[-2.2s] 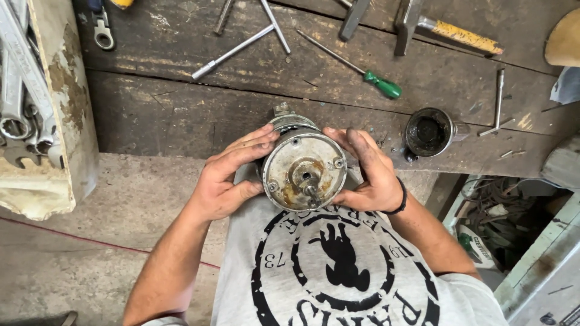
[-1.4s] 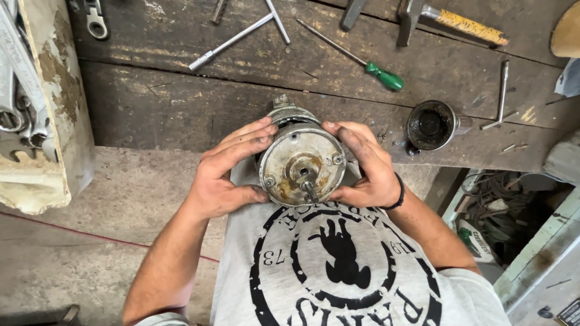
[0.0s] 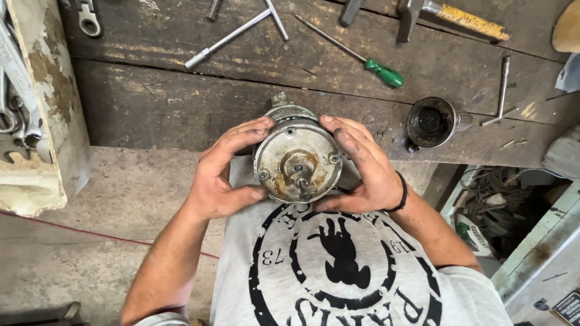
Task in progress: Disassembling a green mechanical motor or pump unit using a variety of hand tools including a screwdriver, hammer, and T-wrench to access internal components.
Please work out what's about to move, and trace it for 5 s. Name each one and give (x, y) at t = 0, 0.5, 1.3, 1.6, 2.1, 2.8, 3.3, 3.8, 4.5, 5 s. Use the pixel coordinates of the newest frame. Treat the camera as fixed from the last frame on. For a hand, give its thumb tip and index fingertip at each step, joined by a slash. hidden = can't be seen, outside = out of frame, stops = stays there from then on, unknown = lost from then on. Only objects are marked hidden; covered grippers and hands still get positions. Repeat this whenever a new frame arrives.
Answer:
green motor unit with round metal end cover: (297, 160) (300, 160) (303, 157) (305, 156) stops
left hand: (267, 196)/(265, 136) (314, 215)/(283, 123) (259, 153)/(291, 113) (263, 144)/(290, 111) (269, 141)/(290, 116) (293, 122)/(301, 91) (288, 114)/(303, 89) (284, 141)/(302, 105) (282, 141)/(302, 108) (287, 144)/(302, 110)
right hand: (315, 208)/(335, 130) (316, 207)/(326, 124) (339, 146)/(305, 103) (339, 141)/(306, 105) (339, 142)/(307, 116) (299, 213)/(311, 112) (296, 200)/(307, 115) (311, 218)/(331, 115) (307, 223)/(331, 125) (299, 213)/(330, 128)

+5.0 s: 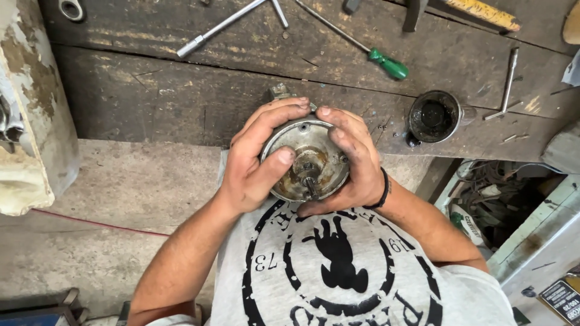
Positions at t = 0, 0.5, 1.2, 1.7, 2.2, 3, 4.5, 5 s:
green motor unit with round metal end cover: (305, 158) (306, 158) (310, 152) (312, 148) (313, 150) (312, 153) (327, 150) (330, 149)
left hand: (290, 151)/(305, 112) (288, 148)/(305, 112) (287, 148)/(311, 108) (292, 146)/(311, 107) (293, 157)/(311, 109) (288, 160)/(288, 99) (326, 189)/(307, 113) (324, 175)/(311, 113)
right hand: (300, 217)/(335, 133) (299, 213)/(332, 138) (300, 210)/(343, 119) (306, 210)/(341, 114) (314, 209)/(345, 114) (308, 205)/(348, 113) (333, 195)/(357, 105) (325, 205)/(364, 105)

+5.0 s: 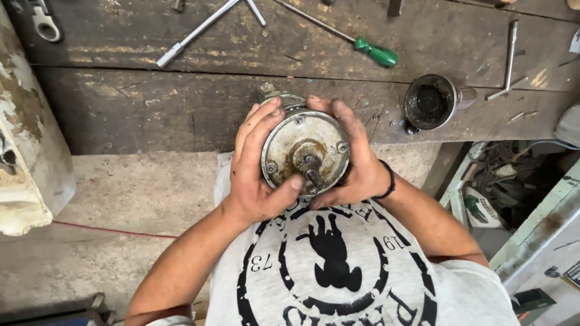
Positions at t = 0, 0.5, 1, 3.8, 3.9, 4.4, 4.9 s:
hammer with yellow handle: (396, 6) (396, 6) (396, 6) (427, 253) (413, 246) (414, 245) (394, 237)
left hand: (300, 177)/(282, 115) (278, 162)/(285, 113) (278, 150)/(289, 108) (301, 163)/(295, 116) stops
right hand: (310, 205)/(336, 103) (304, 211)/(345, 111) (302, 212)/(358, 115) (439, 254)/(426, 230) (429, 259)/(418, 231) (414, 251)/(415, 224) (408, 251)/(400, 218)

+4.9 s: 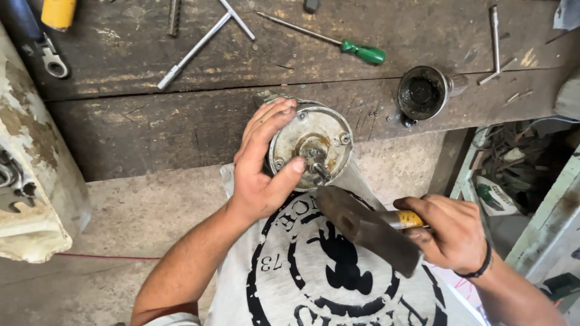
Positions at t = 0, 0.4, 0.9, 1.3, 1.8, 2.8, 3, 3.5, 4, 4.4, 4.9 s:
hammer with yellow handle: (397, 221) (421, 223) (411, 211) (412, 223) (403, 215) (439, 242) (407, 211) (404, 209) (407, 173) (408, 177) (410, 181)
left hand: (301, 156)/(291, 115) (309, 161)/(292, 97) (303, 154)/(306, 108) (300, 153)/(304, 107) (297, 156)/(303, 113) (297, 150)/(302, 108) stops
right hand: (414, 234)/(403, 205) (425, 234)/(414, 204) (424, 223)/(410, 195) (422, 232)/(402, 202) (414, 227)/(402, 193) (430, 235)/(419, 204) (409, 221)/(403, 190) (407, 225)/(403, 189) (418, 194)/(417, 151) (417, 191)/(412, 160) (423, 189)/(412, 162)

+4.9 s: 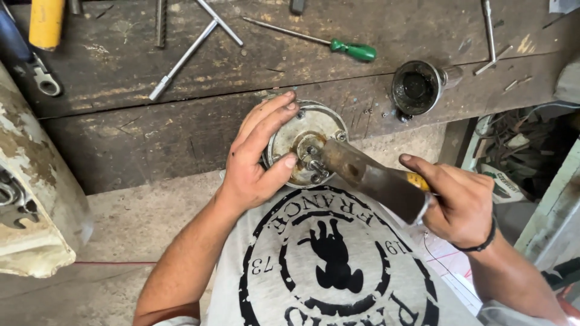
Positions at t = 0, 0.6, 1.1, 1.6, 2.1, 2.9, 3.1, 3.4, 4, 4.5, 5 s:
green motor unit with round metal end cover: (306, 144) (306, 145) (304, 143) (305, 143) (313, 143) (310, 143) (307, 144) (311, 146) (270, 156) stops
hammer with yellow handle: (405, 181) (407, 180) (422, 186) (398, 175) (387, 161) (395, 155) (482, 73) (440, 34) outside stops
left hand: (293, 154)/(293, 110) (291, 152)/(292, 108) (291, 153)/(272, 96) (299, 170)/(282, 101) (326, 175)/(292, 94) (310, 172)/(283, 97) (298, 176)/(282, 107) (299, 177)/(280, 110) (256, 200)/(231, 135) (252, 202)/(225, 119) (264, 203)/(241, 115)
right hand: (420, 187)/(408, 160) (426, 189)/(407, 156) (418, 196)/(417, 161) (415, 186)/(403, 154) (415, 168)/(417, 146) (423, 171)/(413, 135) (473, 87)/(481, 70) (418, 35)/(444, 30) (396, 88)/(395, 95) (382, 135)/(391, 122) (389, 127)/(392, 117)

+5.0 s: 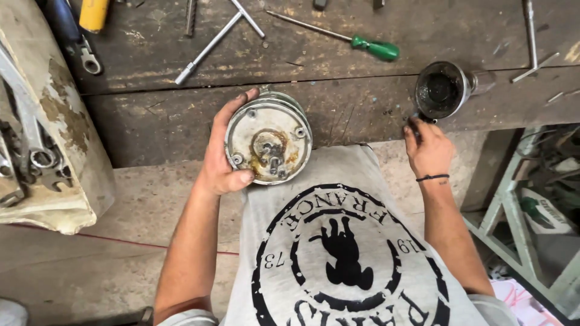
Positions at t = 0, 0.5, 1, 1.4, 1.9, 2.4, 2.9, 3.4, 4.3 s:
green motor unit with round metal end cover: (268, 139) (275, 134) (279, 132) (279, 132) (290, 133) (276, 137) (289, 132) (310, 124) (317, 109)
small metal screw: hidden hidden hidden hidden hidden (279, 105) (298, 101) (342, 96) (385, 99)
left hand: (258, 180)/(246, 95) (263, 177)/(255, 90) (266, 171)/(259, 89) (266, 172)/(261, 89) (280, 169)/(275, 90) (270, 166)/(272, 91) (289, 157)/(288, 87) (324, 151)/(311, 82) (344, 128)/(339, 83)
right hand: (406, 129)/(410, 120) (404, 124)/(409, 115) (402, 122)/(408, 118) (396, 121)/(400, 117) (312, 120)/(314, 103) (282, 111)/(288, 96) (298, 108)/(307, 92) (343, 101)/(354, 88) (385, 105)/(393, 98)

